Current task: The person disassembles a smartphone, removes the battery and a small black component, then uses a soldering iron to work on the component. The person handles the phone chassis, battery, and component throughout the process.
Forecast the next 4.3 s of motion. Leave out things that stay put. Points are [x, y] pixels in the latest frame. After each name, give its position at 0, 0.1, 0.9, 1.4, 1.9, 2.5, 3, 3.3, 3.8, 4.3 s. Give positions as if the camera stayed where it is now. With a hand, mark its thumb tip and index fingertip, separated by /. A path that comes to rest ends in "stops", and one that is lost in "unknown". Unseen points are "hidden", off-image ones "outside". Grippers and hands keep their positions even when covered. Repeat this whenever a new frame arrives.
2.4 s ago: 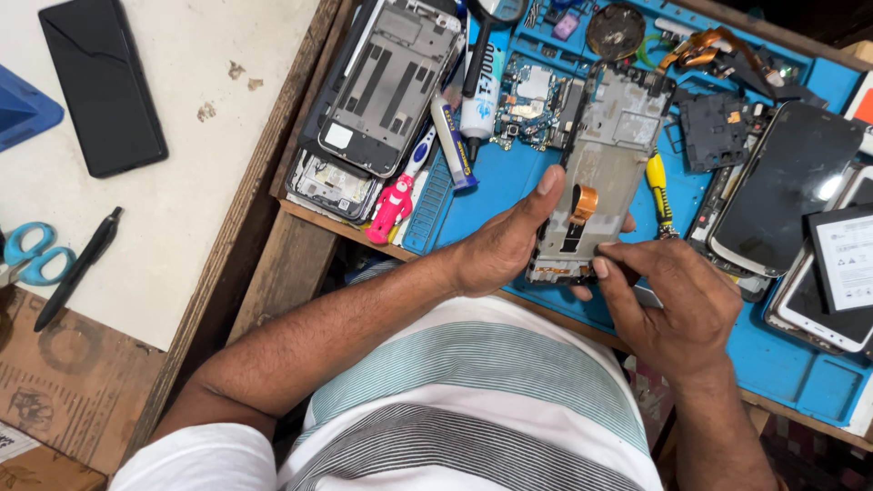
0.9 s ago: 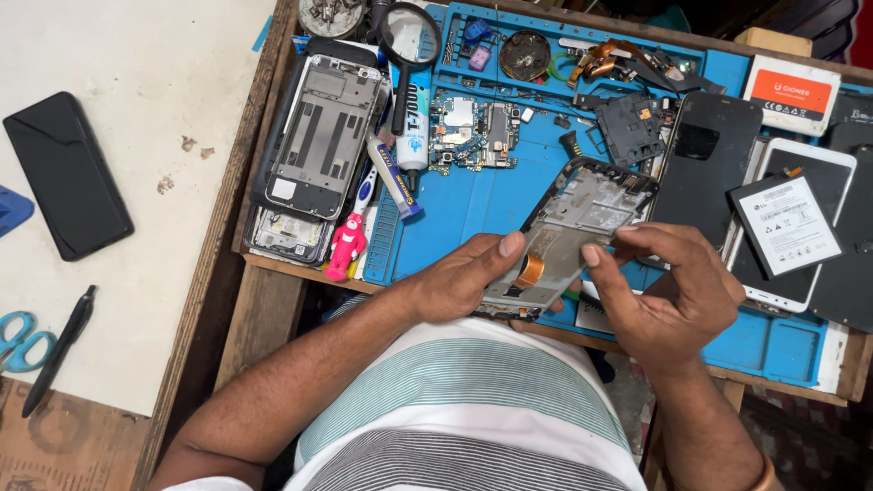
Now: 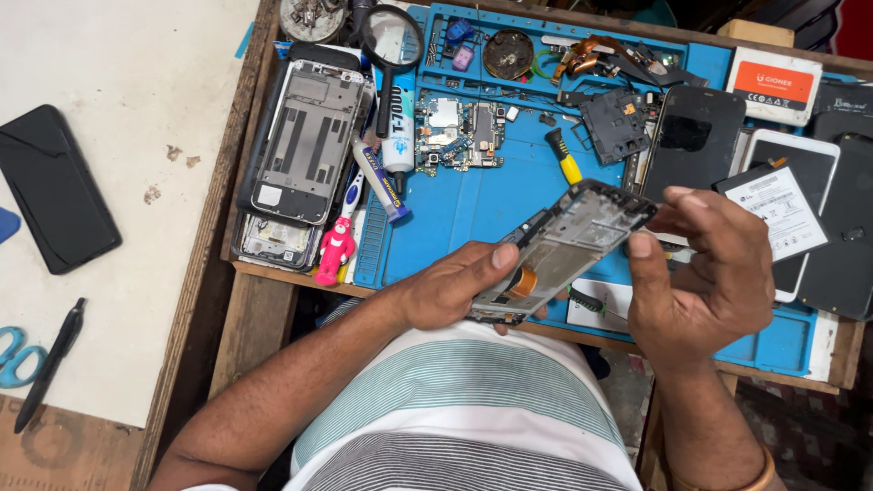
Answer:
phone chassis with cracked screen: [562, 252] [568, 263] [573, 265] [549, 192] [558, 177] [465, 169] [286, 113] [249, 97] [207, 125] [314, 144]
small black speaker module: [527, 228] [527, 228] [527, 228] [527, 228] [527, 228] [527, 228] [527, 228] [527, 228] [543, 220] [489, 184]
left hand: [503, 246]/[549, 293] [510, 258]/[546, 300] [521, 266]/[548, 310] [525, 246]/[527, 182] [506, 222]/[518, 164] [499, 239]/[528, 214] [232, 97]/[328, 75] [207, 70]/[256, 81] [208, 131]/[267, 112] [241, 182]/[369, 151]
right hand: [637, 235]/[684, 204] [631, 231]/[674, 207] [648, 223]/[674, 208] [550, 283]/[561, 235] [606, 221]/[573, 207] [500, 314]/[509, 278] [730, 198]/[716, 191] [558, 238]/[554, 225] [532, 240]/[542, 204] [508, 225]/[518, 186]

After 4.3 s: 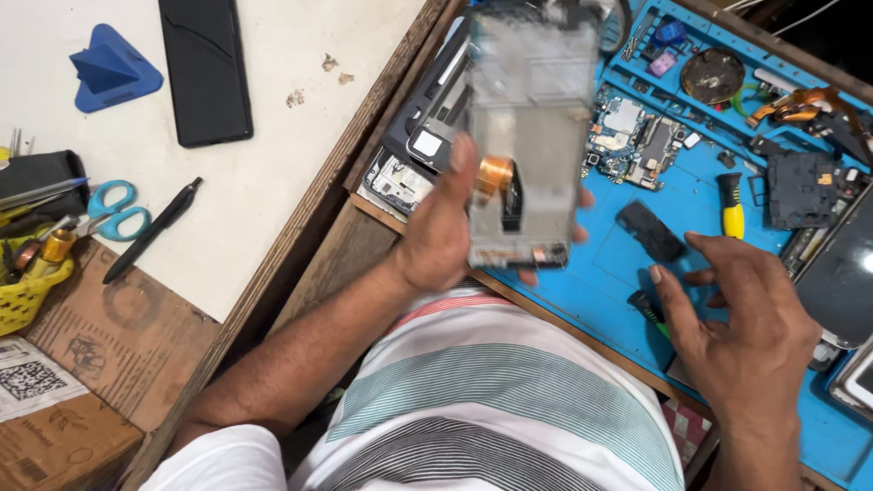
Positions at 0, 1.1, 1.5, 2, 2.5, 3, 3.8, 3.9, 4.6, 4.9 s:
phone chassis with cracked screen: [529, 136] [754, 335] [752, 342] [722, 327] [712, 326] [706, 244] [673, 249] [675, 251] [665, 269] [670, 300]
black plastic motherboard cover: [802, 190] [802, 190] [802, 190] [802, 190] [802, 190] [802, 190] [802, 190] [802, 190] [802, 238] outside
left hand: [457, 156]/[563, 158] [686, 364]/[704, 334] [693, 365]/[678, 355] [674, 335]/[691, 319] [699, 304]/[676, 316] [675, 221]/[702, 234] [655, 237]/[639, 244] [658, 242]/[636, 246] [652, 247]/[668, 183] [658, 281]/[682, 223]
right hand: [662, 279]/[698, 246] [717, 344]/[753, 351] [742, 328]/[861, 300] [760, 292]/[822, 277] [782, 303]/[815, 276] [734, 305]/[798, 249] [796, 251]/[868, 226] [793, 238]/outside [861, 260]/[853, 240] outside

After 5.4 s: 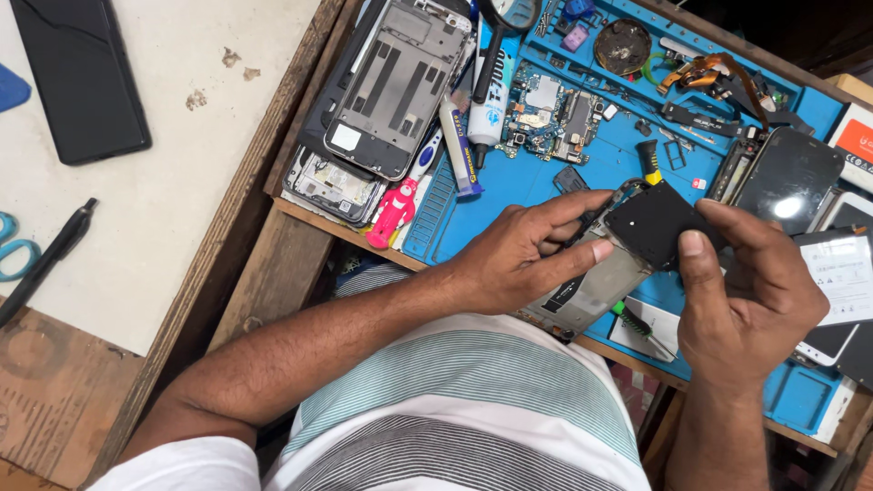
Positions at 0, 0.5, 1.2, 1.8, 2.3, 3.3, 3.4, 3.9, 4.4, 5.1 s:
black plastic motherboard cover: [657, 225] [658, 226] [656, 224] [651, 226] [640, 223] [639, 216] [638, 216] [768, 227] [673, 232] [645, 223]
left hand: [596, 255]/[613, 198] [598, 240]/[627, 208] [594, 231]/[624, 206] [588, 226]/[621, 206] [594, 238]/[610, 214] [587, 235]/[600, 168] [604, 227]/[619, 156] [600, 238]/[612, 159] [609, 260]/[618, 155] [595, 247]/[607, 161]
right hand: [688, 230]/[709, 210] [691, 236]/[707, 213] [699, 229]/[707, 212] [693, 237]/[707, 217] [695, 231]/[714, 201] [687, 232]/[692, 201] [664, 242]/[687, 205] [731, 264]/[851, 191] [688, 246]/[699, 226] [667, 231]/[701, 222]

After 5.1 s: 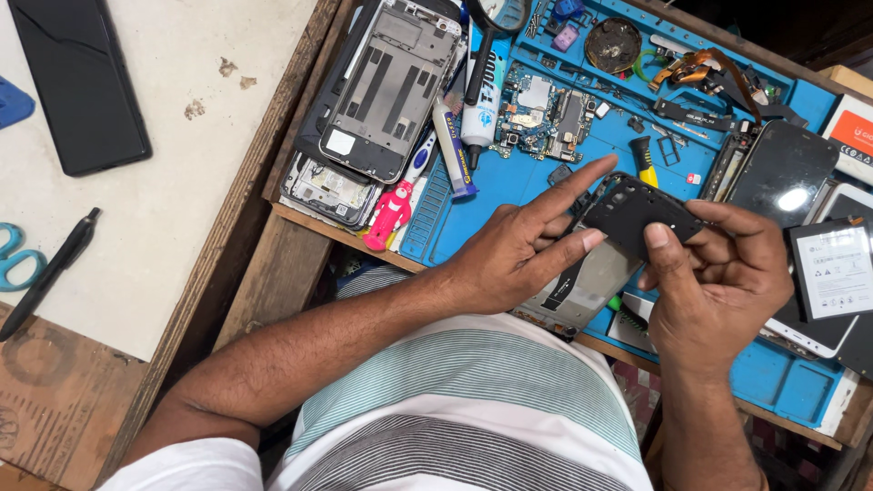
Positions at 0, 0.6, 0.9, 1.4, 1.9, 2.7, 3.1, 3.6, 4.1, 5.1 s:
black plastic motherboard cover: [638, 218] [634, 221] [633, 211] [625, 213] [628, 216] [622, 209] [622, 201] [630, 204] stops
left hand: [588, 243]/[598, 157] [588, 241]/[599, 183] [572, 226]/[585, 174] [589, 229]/[595, 142] [581, 233]/[597, 160] [581, 219]/[603, 143] [571, 231]/[588, 153] [583, 227]/[603, 138] [583, 226]/[609, 138] [587, 229]/[602, 141]
right hand: [660, 226]/[694, 216] [643, 242]/[696, 202] [706, 230]/[705, 199] [683, 227]/[689, 210] [677, 226]/[689, 213] [651, 223]/[677, 196] [625, 245]/[674, 184] [632, 246]/[686, 190] stops

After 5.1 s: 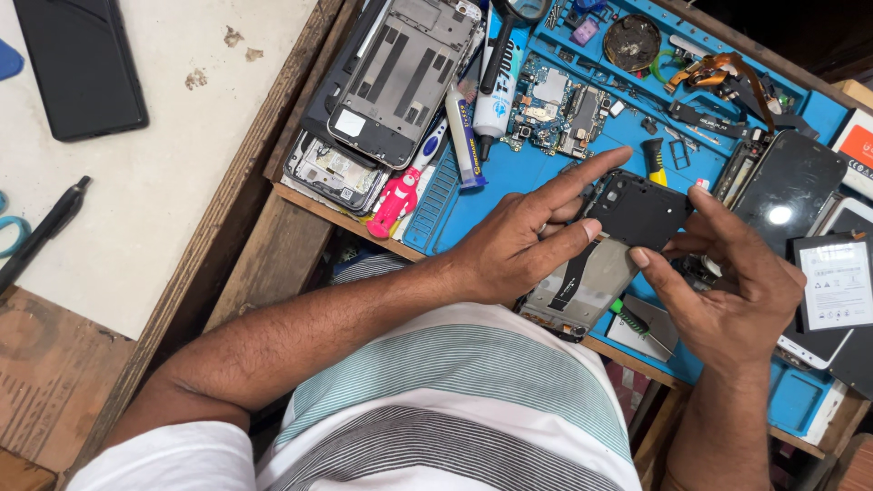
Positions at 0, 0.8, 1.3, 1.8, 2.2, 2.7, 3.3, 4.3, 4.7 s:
phone chassis with cracked screen: [602, 255] [599, 258] [606, 265] [604, 270] [604, 279] [618, 292] [620, 286] [532, 226] [527, 244]
black plastic motherboard cover: [637, 210] [631, 211] [625, 221] [624, 234] [612, 233] [623, 258] [635, 256] [577, 197] [573, 227]
green and black screwdriver: [629, 316] [629, 316] [629, 316] [629, 316] [629, 316] [629, 316] [629, 316] [644, 303] [671, 314]
left hand: [595, 231]/[617, 142] [593, 225]/[615, 153] [595, 233]/[620, 166] [597, 232]/[611, 208] [588, 217]/[614, 204] [624, 260]/[624, 245] [635, 233]/[624, 242] [556, 193]/[583, 160] [569, 227]/[598, 172]
right hand: [639, 253]/[694, 199] [618, 258]/[681, 187] [665, 246]/[676, 212] [662, 258]/[678, 226] [646, 284]/[677, 240] [674, 273]/[685, 262] [692, 255]/[680, 249] [605, 318]/[621, 290] [651, 238]/[688, 207]

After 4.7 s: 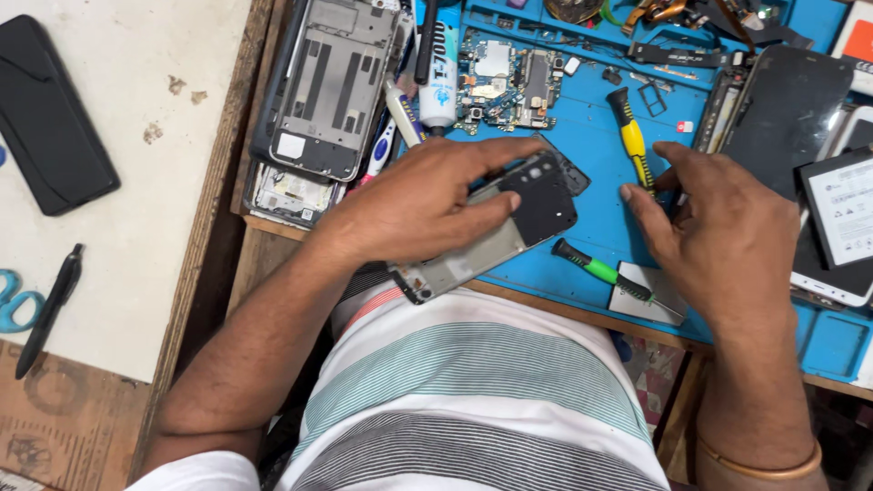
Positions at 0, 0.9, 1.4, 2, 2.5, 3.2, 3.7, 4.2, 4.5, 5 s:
phone chassis with cracked screen: [480, 228] [520, 235] [509, 254] stops
black plastic motherboard cover: [536, 198] [557, 225] [568, 242] stops
green and black screwdriver: [610, 276] [610, 276] [632, 316] [690, 216] [667, 214] stops
yellow and black screwdriver: [634, 143] [784, 127] [852, 162] outside [828, 148] [790, 171] [775, 178] [806, 163] [818, 182] [804, 206]
left hand: [522, 202]/[545, 135] [521, 232]/[551, 176] [598, 315]/[596, 302] [670, 272]/[646, 230] [702, 201]/[703, 168] [672, 201]/[686, 181] [659, 201]/[658, 185] [599, 154]/[597, 132] [610, 172]/[611, 151] [610, 179]/[609, 172]
right hand: [628, 192]/[661, 151] [772, 170]/[763, 162] [842, 179]/[835, 171] outside [765, 173]/[797, 138] [737, 177]/[759, 156] [726, 181]/[742, 161] [757, 168]/outside [758, 181]/outside [724, 215]/outside

